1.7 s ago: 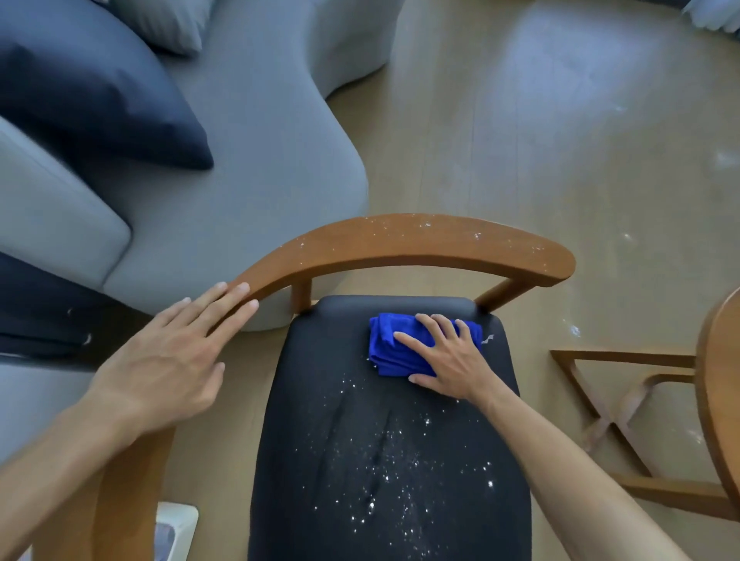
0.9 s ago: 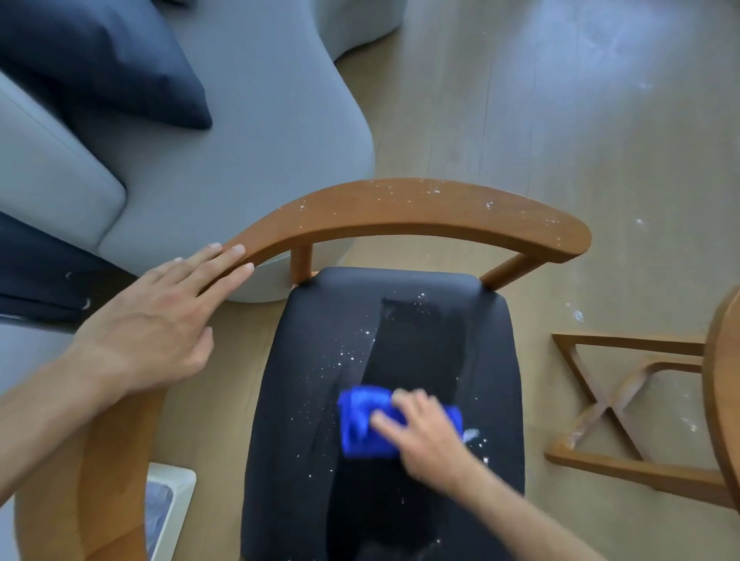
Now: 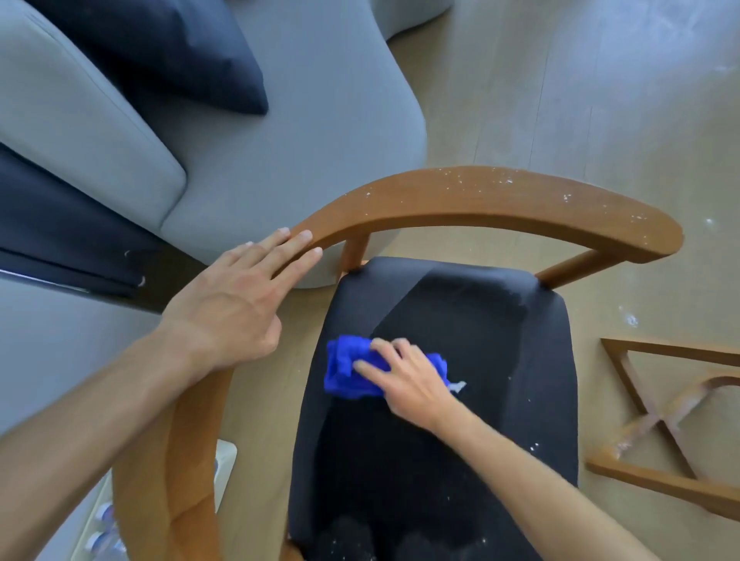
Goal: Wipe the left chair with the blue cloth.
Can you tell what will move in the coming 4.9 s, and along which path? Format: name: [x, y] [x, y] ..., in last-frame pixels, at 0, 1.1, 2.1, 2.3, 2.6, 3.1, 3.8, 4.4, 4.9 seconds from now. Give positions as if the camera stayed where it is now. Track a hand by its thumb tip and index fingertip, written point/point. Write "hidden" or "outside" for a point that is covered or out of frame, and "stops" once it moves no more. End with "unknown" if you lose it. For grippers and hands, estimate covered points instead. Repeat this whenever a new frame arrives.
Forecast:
blue cloth: [379, 368] [505, 396] [469, 465] [393, 440] outside outside [653, 515] outside [487, 461]
left hand: [267, 316]/[309, 252] [259, 310]/[305, 250] [267, 323]/[279, 257] [256, 374]/[266, 300] stops
right hand: [392, 378]/[363, 364] [509, 433]/[486, 397] [486, 487]/[459, 455] [403, 464]/[384, 433] outside outside [641, 519]/[630, 487] outside [455, 464]/[479, 427]

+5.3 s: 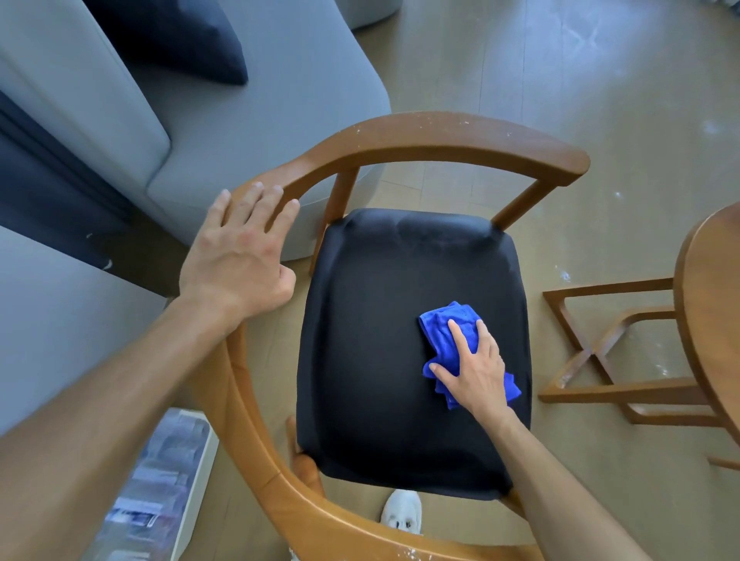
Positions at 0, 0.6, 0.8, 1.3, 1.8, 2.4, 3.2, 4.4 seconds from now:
blue cloth: [465, 353] [360, 407] [479, 316] [336, 272] [487, 243] [332, 323] [487, 289] [528, 401]
right hand: [436, 364]/[454, 326] [362, 419]/[333, 407] [475, 327]/[462, 297] [322, 286]/[314, 265] [476, 239]/[491, 223] [316, 341]/[300, 329] [490, 307]/[483, 270] [525, 410]/[518, 376]

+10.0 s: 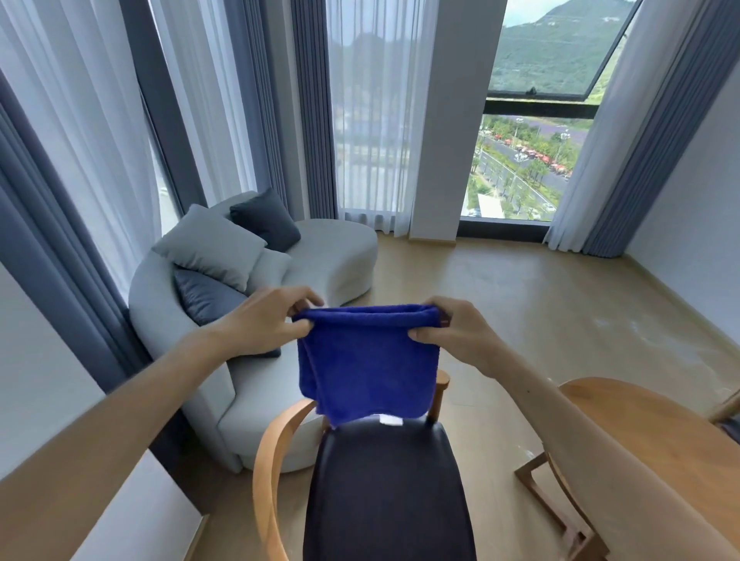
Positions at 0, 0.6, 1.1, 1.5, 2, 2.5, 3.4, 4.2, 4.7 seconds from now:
blue cloth: [369, 361] [380, 365] [369, 374] [359, 381] [377, 384] [383, 422] [277, 546] outside outside
left hand: [306, 320]/[322, 307] [355, 345]/[346, 350] [341, 335]/[349, 338] [339, 332]/[352, 340] [352, 338]/[373, 312] [375, 386]/[371, 357] [252, 507]/[259, 494] [292, 521]/[286, 514] [293, 516]/[284, 508]
right hand: [412, 330]/[411, 319] [390, 318]/[385, 311] [403, 351]/[393, 338] [401, 342]/[386, 339] [400, 342]/[395, 331] [384, 431]/[381, 377] [251, 556]/[277, 528] outside outside

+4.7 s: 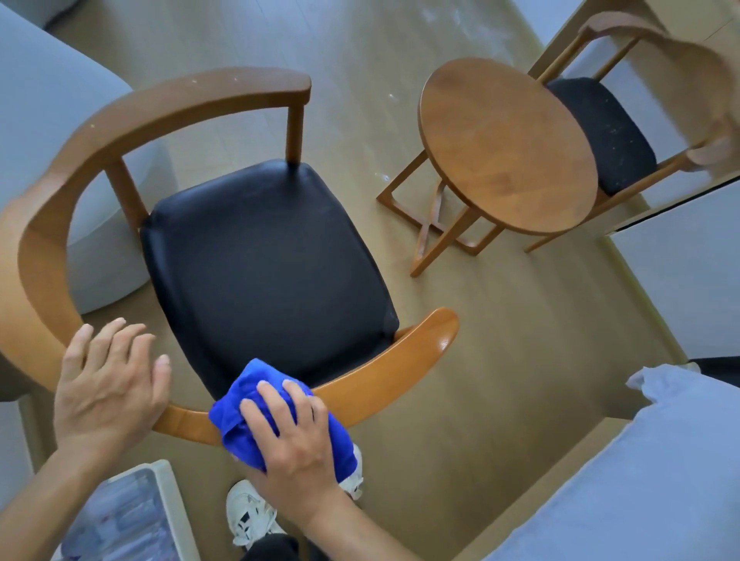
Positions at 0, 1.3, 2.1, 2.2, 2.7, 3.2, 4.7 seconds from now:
blue cloth: [277, 422] [319, 405] [415, 336] [380, 364] [222, 407] [400, 284] [434, 249]
left hand: [151, 355]/[129, 352] [159, 357]/[148, 335] [109, 299]/[92, 280] [110, 299]/[90, 281] [102, 299]/[86, 285] [102, 297]/[86, 283] [79, 314]/[74, 293]
right hand: [243, 434]/[248, 403] [280, 419]/[300, 374] [403, 337]/[416, 313] [347, 368]/[367, 338] [223, 428]/[194, 398] [386, 287]/[374, 263] [447, 256]/[425, 266]

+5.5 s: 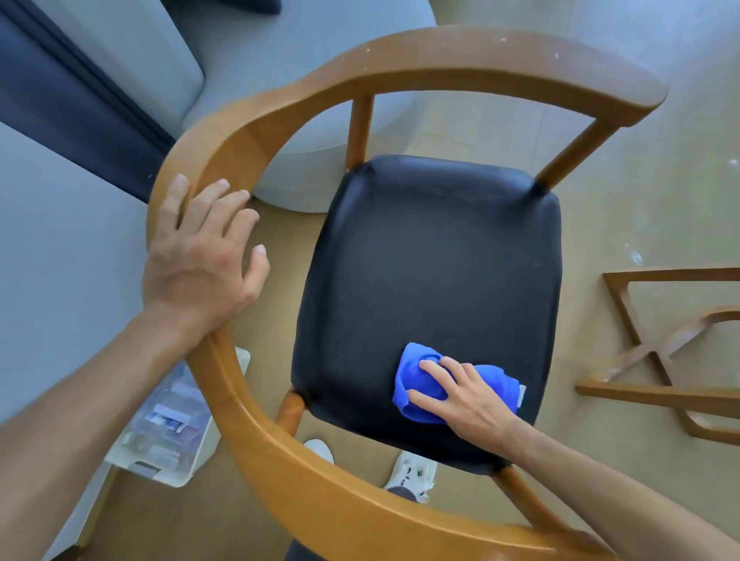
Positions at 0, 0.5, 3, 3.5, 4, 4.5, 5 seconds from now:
blue cloth: [453, 386] [490, 268] hidden hidden hidden [251, 34] [505, 34]
right hand: [453, 395]/[417, 391] [492, 273]/[471, 243] unknown

